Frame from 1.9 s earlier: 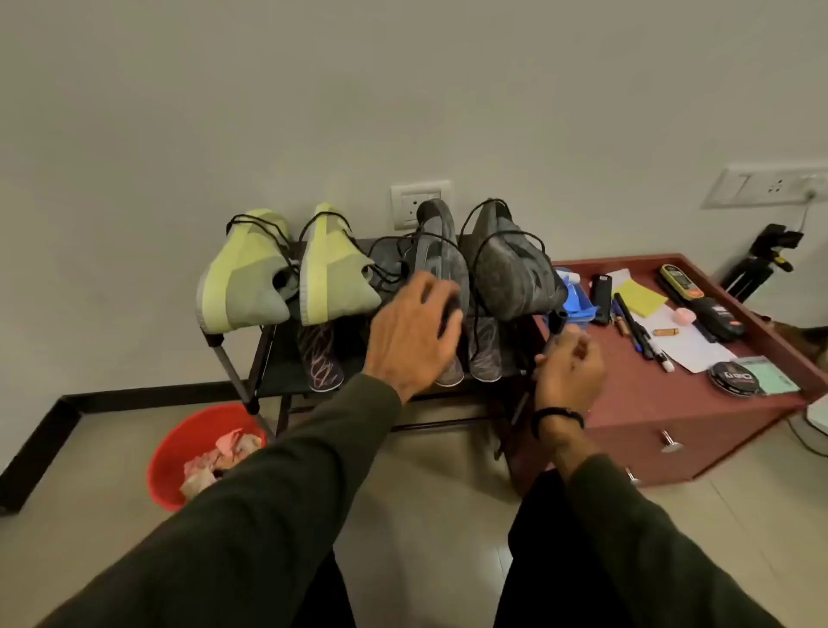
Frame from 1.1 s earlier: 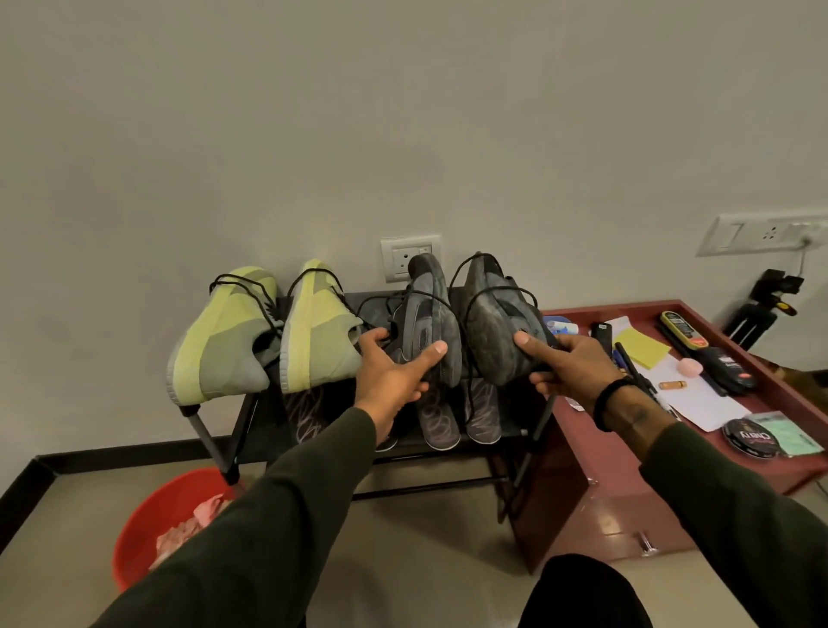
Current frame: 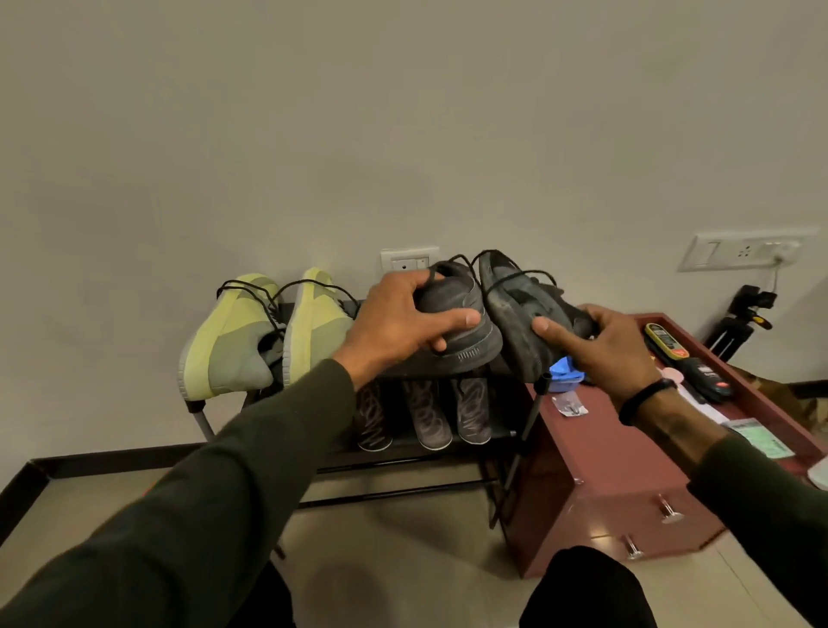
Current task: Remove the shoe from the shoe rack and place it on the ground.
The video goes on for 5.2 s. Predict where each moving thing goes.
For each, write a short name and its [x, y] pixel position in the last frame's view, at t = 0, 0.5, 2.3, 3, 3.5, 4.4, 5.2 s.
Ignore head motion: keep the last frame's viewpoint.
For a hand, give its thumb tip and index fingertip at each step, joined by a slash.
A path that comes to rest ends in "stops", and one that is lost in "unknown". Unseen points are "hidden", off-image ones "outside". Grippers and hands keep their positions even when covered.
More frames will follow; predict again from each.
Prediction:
dark grey sneaker: [453, 317] [425, 468] [442, 573] [444, 623] stops
dark grey sneaker: [528, 315] [568, 502] [487, 585] [486, 609] stops
yellow and grey sneaker: [230, 341] [230, 341] [230, 341] [230, 341] [230, 341] [220, 313] outside
yellow and grey sneaker: [314, 326] [314, 326] [314, 326] [314, 326] [314, 326] [299, 332] outside
left hand: [480, 316]/[459, 297] [459, 442]/[449, 419] outside [443, 617]/[437, 587] [295, 446]/[273, 452] [232, 364]/[242, 348] outside
right hand: [537, 322]/[556, 334] [534, 467]/[542, 427] outside [435, 590]/[438, 593] [366, 418]/[372, 416] [313, 363]/[333, 339] outside

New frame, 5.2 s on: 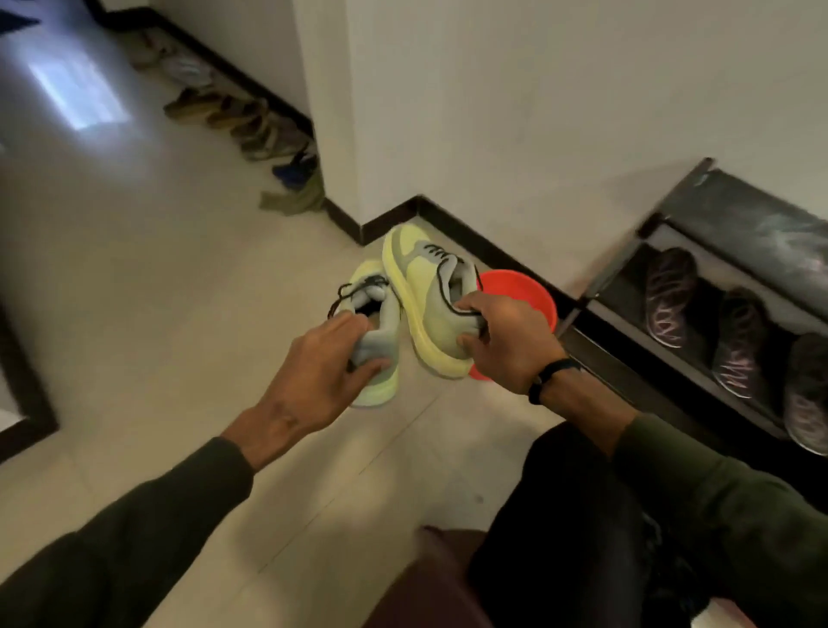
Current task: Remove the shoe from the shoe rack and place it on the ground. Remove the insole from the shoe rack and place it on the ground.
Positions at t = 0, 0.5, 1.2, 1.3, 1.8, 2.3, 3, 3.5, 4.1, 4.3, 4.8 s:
yellow and grey sneaker: [371, 330] [299, 502] [362, 435] [364, 432] [388, 425] stops
yellow and grey sneaker: [431, 298] [338, 464] [403, 423] [405, 421] [452, 430] stops
grey insole with chalk loops: [807, 392] [807, 392] [807, 392] [807, 392] [807, 392] [807, 392] [819, 411] [787, 443] [785, 446] [763, 448] [661, 460]
grey insole with chalk scribbles: outside outside outside outside outside outside outside outside outside outside [746, 516]
left hand: [388, 359]/[366, 346] [320, 500]/[306, 500] [382, 475]/[382, 474] [386, 472]/[386, 472] [478, 367]/[478, 363] [722, 403]/[697, 407] [820, 451]/[798, 445] [770, 535]/[767, 534] [743, 573]/[737, 566] [734, 569]/[725, 562] [673, 537]/[672, 541]
right hand: [466, 338]/[455, 306] [355, 462]/[345, 461] [402, 489]/[406, 470] [402, 475]/[405, 464] [483, 360]/[480, 370] [795, 455]/[791, 462] outside [793, 576]/[810, 571] outside [779, 626]/[795, 620] [705, 593]/[714, 580]

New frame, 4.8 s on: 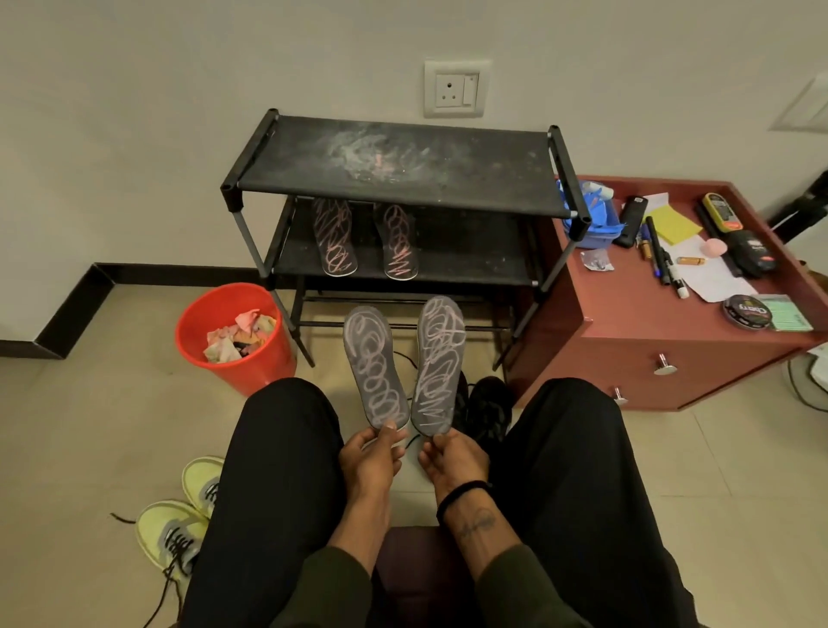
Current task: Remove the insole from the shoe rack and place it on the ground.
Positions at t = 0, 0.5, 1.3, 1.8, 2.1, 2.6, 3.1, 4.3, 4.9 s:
black insole with pink scribbles: [335, 237] [335, 237] [335, 237] [335, 237] [336, 235] [337, 232] [354, 273] [226, 308] [259, 425]
black insole with pink loops: [397, 241] [397, 241] [397, 241] [397, 241] [397, 239] [396, 249] [417, 271] [345, 255] [332, 345]
grey insole with chalk loops: [375, 369] [374, 397] [379, 406] [372, 401] stops
grey insole with chalk scribbles: [437, 365] [414, 398] [414, 409] [405, 408] stops
left hand: [393, 425]/[394, 428] [385, 433]/[393, 440] [381, 442]/[374, 456] [346, 272]/[345, 290] [342, 271]/[348, 271] [342, 245]/[351, 259] [365, 303]/[369, 309] [254, 370]/[260, 367] [267, 443]/[276, 447]
right hand: [435, 441]/[430, 429] [431, 435]/[427, 434] [406, 452]/[409, 452] [407, 281]/[408, 299] [399, 269]/[399, 280] [407, 292]/[409, 290] [429, 324]/[431, 319] [386, 352]/[388, 343] [373, 410]/[369, 408]

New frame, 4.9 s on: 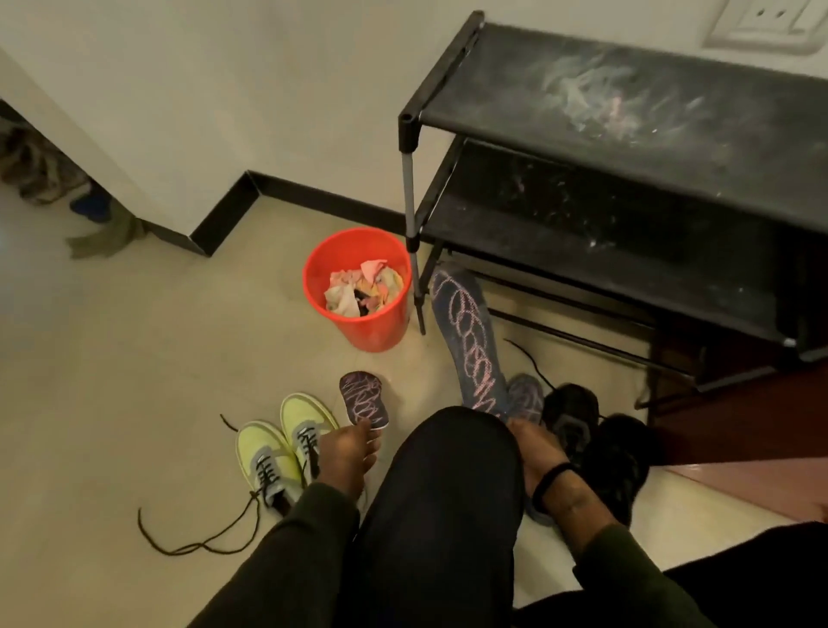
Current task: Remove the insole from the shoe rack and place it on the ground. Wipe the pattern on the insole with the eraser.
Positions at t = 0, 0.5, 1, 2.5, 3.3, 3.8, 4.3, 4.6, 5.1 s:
black insole with pink scribbles: [364, 400] [409, 403] [461, 406] stops
black insole with pink loops: [468, 343] [456, 373] [445, 401] stops
pink and white wipe: hidden hidden hidden hidden outside outside [659, 498] [640, 529] [620, 518]

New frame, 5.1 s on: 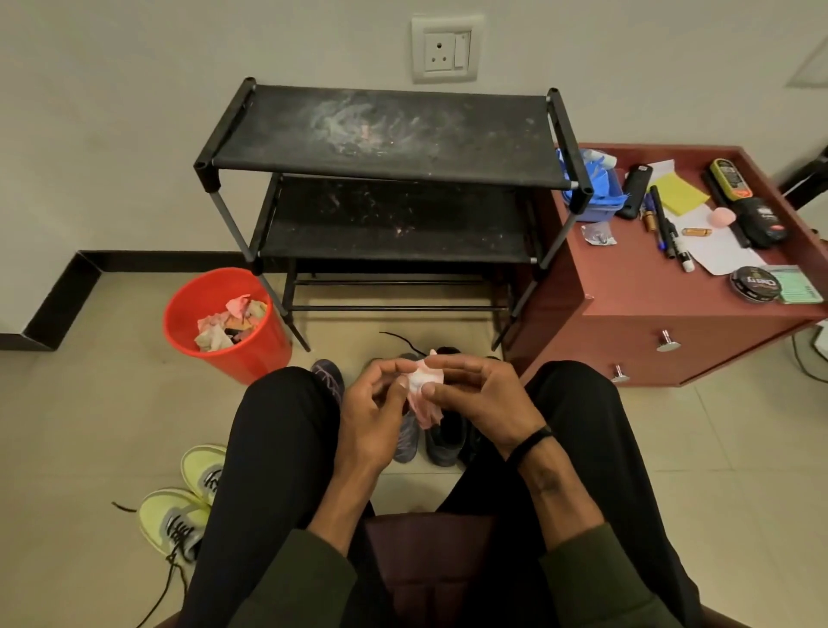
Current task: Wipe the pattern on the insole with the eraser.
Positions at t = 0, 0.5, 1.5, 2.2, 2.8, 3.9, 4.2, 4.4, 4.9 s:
grey insole with chalk scribbles: [406, 436] [406, 436] [406, 436] [406, 436] [410, 383] [442, 352] [539, 315] [585, 286] [655, 266]
pink and white wipe: [423, 391] [427, 391] [420, 388] [424, 340] [429, 330] [454, 274] [533, 173] [624, 170] [678, 246]
left hand: [405, 380]/[413, 367] [423, 396]/[420, 381] [412, 393]/[415, 381] [402, 346]/[397, 330] [409, 419]/[398, 421] [435, 342]/[426, 352] [496, 311]/[490, 322] [524, 287]/[527, 298] [616, 279]/[619, 288]
right hand: [427, 390]/[430, 363] [427, 403]/[430, 373] [440, 392]/[427, 379] [415, 339]/[423, 335] [421, 326]/[424, 322] [454, 274]/[454, 274] [534, 172]/[533, 169] [633, 167]/[621, 163] [677, 244]/[678, 236]

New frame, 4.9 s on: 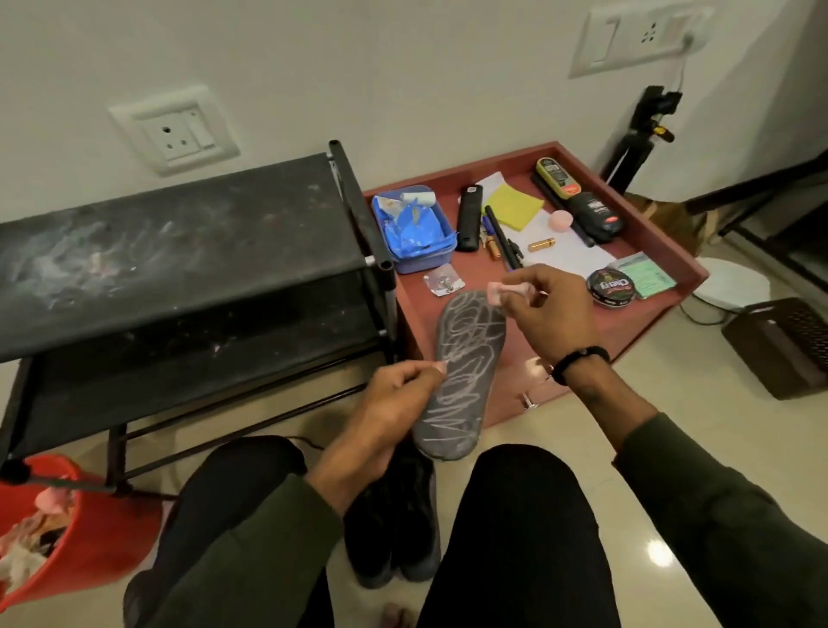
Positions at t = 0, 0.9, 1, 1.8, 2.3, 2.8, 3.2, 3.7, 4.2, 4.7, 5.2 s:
grey insole with chalk scribbles: [459, 374] [495, 342] [493, 344] [485, 345] stops
pink and white wipe: [507, 294] [502, 289] [502, 290] [485, 259] hidden hidden hidden hidden hidden hidden hidden
left hand: [449, 364]/[458, 371] [475, 347]/[475, 352] [478, 342]/[480, 333] [479, 338]/[469, 315] stops
right hand: [506, 292]/[504, 283] [504, 290]/[500, 283] [504, 290]/[501, 283] [489, 258]/[482, 251] [474, 287]/[469, 280] [476, 302]/[468, 302] [472, 263]/[465, 267] [469, 294]/[461, 295] [493, 272]/[491, 270] [511, 291]/[507, 294] [491, 268]/[489, 265]

